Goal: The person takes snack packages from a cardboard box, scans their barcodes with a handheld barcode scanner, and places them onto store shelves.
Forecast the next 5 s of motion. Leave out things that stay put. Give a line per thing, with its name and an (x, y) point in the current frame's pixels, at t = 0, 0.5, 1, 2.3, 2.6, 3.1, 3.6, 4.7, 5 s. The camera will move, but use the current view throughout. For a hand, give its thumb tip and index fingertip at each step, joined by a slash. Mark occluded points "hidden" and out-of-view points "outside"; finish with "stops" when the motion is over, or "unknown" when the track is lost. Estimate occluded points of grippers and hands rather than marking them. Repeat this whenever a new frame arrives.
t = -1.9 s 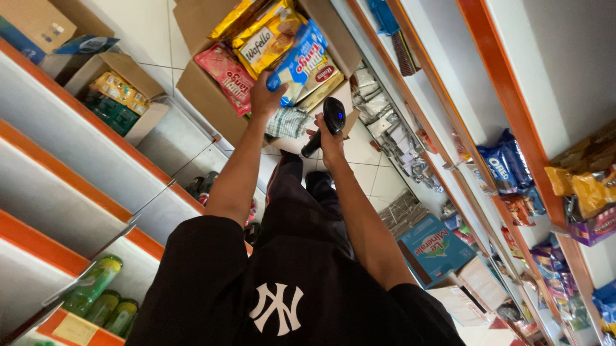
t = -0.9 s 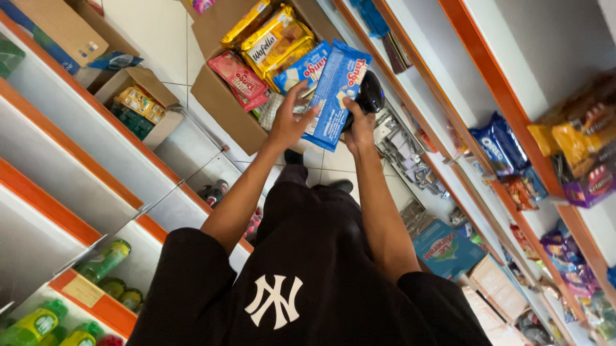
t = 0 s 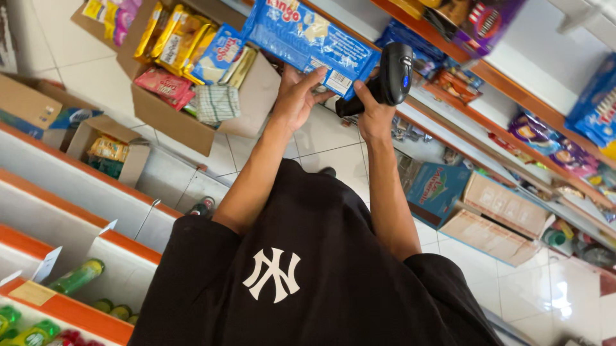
black handheld barcode scanner: (394, 73) (451, 118) (430, 140) (457, 166) (525, 200) (602, 211) outside outside (615, 193)
blue Tango wafer pack: (310, 40) (361, 70) (369, 63) (405, 121) (472, 157) (554, 168) (590, 136) (595, 129) (606, 136)
left hand: (320, 72)/(312, 52) (390, 108)/(386, 95) (401, 97)/(400, 83) (429, 136)/(441, 115) (506, 179)/(530, 165) (539, 230)/(593, 206) (596, 192)/outside (614, 172)/outside (611, 177)/outside
right hand: (356, 85)/(372, 72) (410, 119)/(428, 114) (404, 142)/(405, 140) (439, 165)/(434, 159) (510, 201)/(513, 179) (581, 205)/(586, 192) outside/(615, 180) (615, 171)/(610, 173) (608, 179)/(609, 179)

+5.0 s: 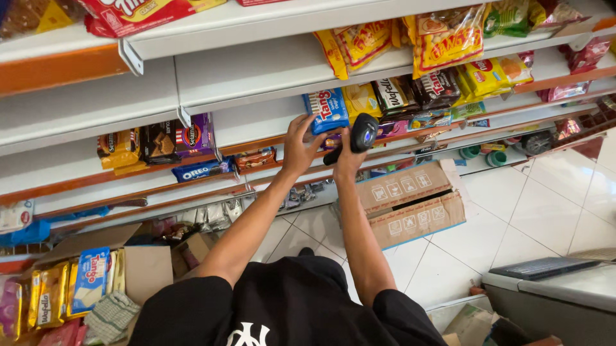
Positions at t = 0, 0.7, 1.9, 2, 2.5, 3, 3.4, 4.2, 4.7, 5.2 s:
black handheld barcode scanner: (363, 133) (204, 216) (108, 267) (110, 264) (81, 254) (72, 232) (74, 224) (96, 205) (99, 209) (85, 233)
blue Tango wafer pack: (326, 109) (339, 94) stops
blue Tango wafer pack: (91, 279) (91, 279) (91, 279) (87, 262) (37, 276) (13, 268) (21, 257) outside outside outside
left hand: (326, 136)/(316, 114) (169, 244)/(173, 244) (106, 283)/(80, 284) (103, 282)/(84, 285) (65, 288)/(51, 292) (50, 296)/(17, 290) (51, 275)/(52, 258) (35, 250)/(39, 239) (46, 249)/(38, 239) (34, 240)/(24, 231)
right hand: (346, 131)/(352, 128) (193, 227)/(195, 226) (95, 282)/(109, 274) (95, 279)/(111, 273) (66, 268)/(82, 264) (58, 253)/(64, 242) (63, 247)/(69, 228) (81, 230)/(87, 213) (84, 231)/(88, 220) (68, 251)/(76, 246)

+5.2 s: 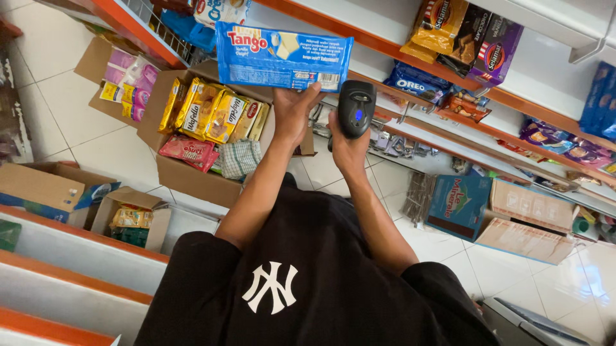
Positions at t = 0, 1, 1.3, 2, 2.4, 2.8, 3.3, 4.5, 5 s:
black handheld barcode scanner: (355, 109) (348, 125) (385, 130) (528, 189) (614, 212) outside outside outside (481, 142)
blue Tango wafer pack: (284, 58) (295, 61) (342, 106) (478, 172) (566, 185) (615, 157) outside outside outside
left hand: (317, 86)/(299, 66) (329, 89)/(312, 67) (348, 104)/(351, 87) (477, 194)/(507, 164) (536, 222)/(573, 206) (597, 201)/outside outside outside (451, 149)/(449, 142)
right hand: (331, 115)/(335, 114) (325, 133)/(326, 134) (362, 134)/(364, 129) (501, 187)/(505, 174) (593, 199)/(591, 192) outside outside outside (463, 144)/(464, 138)

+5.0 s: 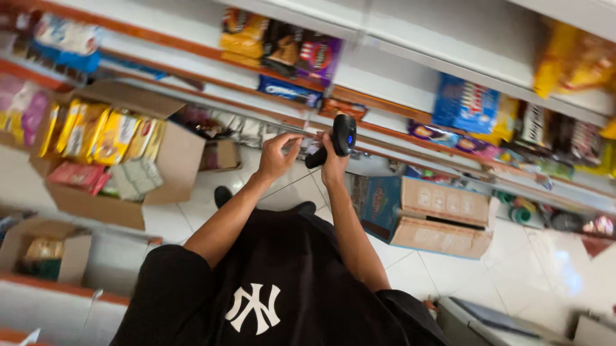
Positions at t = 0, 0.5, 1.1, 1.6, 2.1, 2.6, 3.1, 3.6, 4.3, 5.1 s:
black handheld barcode scanner: (344, 135) (184, 140) (153, 144) (157, 140) (150, 134) (164, 140) (164, 143) (167, 145) (153, 142) (185, 127)
green and white checkered cloth: (136, 179) (136, 179) (157, 163) (157, 164) (150, 154) (170, 164) (168, 161) (173, 165) (166, 155) (133, 167)
pink Tango wafer pack: (79, 176) (79, 176) (79, 176) (79, 176) (79, 176) (79, 176) (79, 176) (97, 150) (89, 180) (145, 131)
pink Tango wafer pack: hidden hidden hidden hidden hidden hidden hidden hidden (105, 159) (134, 134)
left hand: (301, 141)/(301, 135) (148, 160)/(148, 158) (175, 175)/(175, 161) (144, 159)/(139, 155) (126, 145)/(133, 138) (147, 161)/(153, 152) (122, 162)/(119, 170) (120, 155)/(132, 167) (116, 194)/(123, 186) (140, 154)/(147, 151)
right hand: (325, 137)/(329, 132) (169, 151)/(178, 149) (141, 156)/(151, 153) (144, 153)/(162, 155) (138, 151)/(150, 148) (156, 155)/(163, 152) (157, 159)/(163, 156) (159, 161)/(166, 160) (145, 157)/(155, 155) (174, 140)/(180, 137)

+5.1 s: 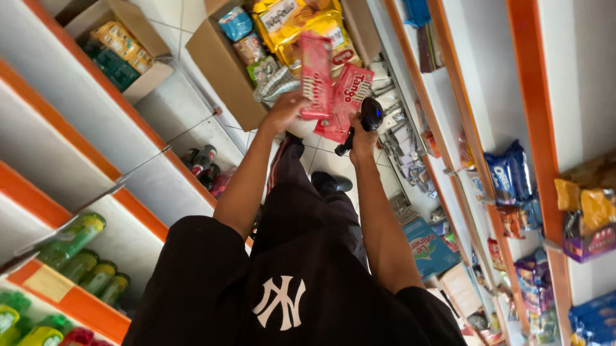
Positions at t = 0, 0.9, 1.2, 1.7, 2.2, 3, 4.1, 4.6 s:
black handheld barcode scanner: (371, 114) (372, 115) (405, 147) (454, 225) (470, 285) (487, 318) (465, 313) (464, 312)
pink Tango wafer pack: (346, 101) (377, 83) (404, 136) (461, 222) (489, 277) (494, 308) (486, 267) (481, 262)
pink Tango wafer pack: (315, 75) (302, 67) stops
left hand: (308, 102)/(312, 100) (354, 114)/(348, 87) (366, 146)/(376, 117) (423, 201)/(425, 182) (457, 259)/(460, 236) (465, 284)/(466, 265) (477, 272)/(477, 250) (475, 271)/(475, 251)
right hand: (351, 117)/(356, 116) (353, 119)/(355, 117) (385, 147)/(389, 144) (434, 219)/(436, 220) (454, 270)/(457, 273) (476, 307)/(474, 308) (453, 309)/(450, 307) (450, 307)/(449, 306)

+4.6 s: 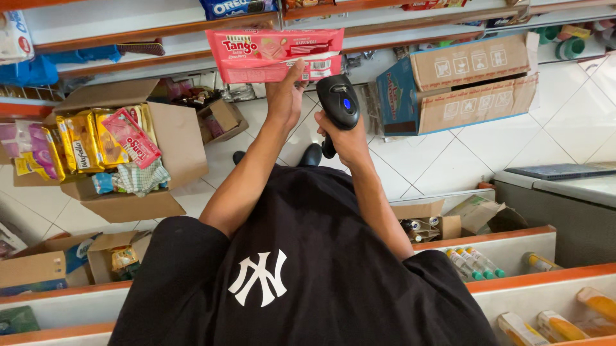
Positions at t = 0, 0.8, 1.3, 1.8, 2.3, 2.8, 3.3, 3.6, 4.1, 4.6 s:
black handheld barcode scanner: (338, 102) (372, 77) (401, 63) (424, 26) outside outside (309, 37) (207, 96) (147, 127) (150, 124)
pink Tango wafer pack: (276, 56) (287, 67) (343, 37) outside outside outside outside stops
pink Tango wafer pack: (132, 137) (132, 137) (132, 137) (132, 137) (132, 137) (132, 137) (132, 137) (132, 137) (137, 128) (151, 125)
left hand: (299, 65)/(288, 52) (309, 79)/(303, 70) (347, 43)/(345, 13) (371, 59)/(377, 15) (379, 3)/outside outside (269, 48)/(268, 44) (159, 127)/(166, 128) (153, 150)/(127, 151) (143, 141)/(145, 142)
right hand: (317, 117)/(320, 117) (347, 83)/(355, 78) (372, 75)/(386, 59) (390, 30)/(408, 20) outside outside (292, 47)/(296, 40) (197, 110)/(201, 108) (140, 140)/(150, 139) (144, 138)/(153, 137)

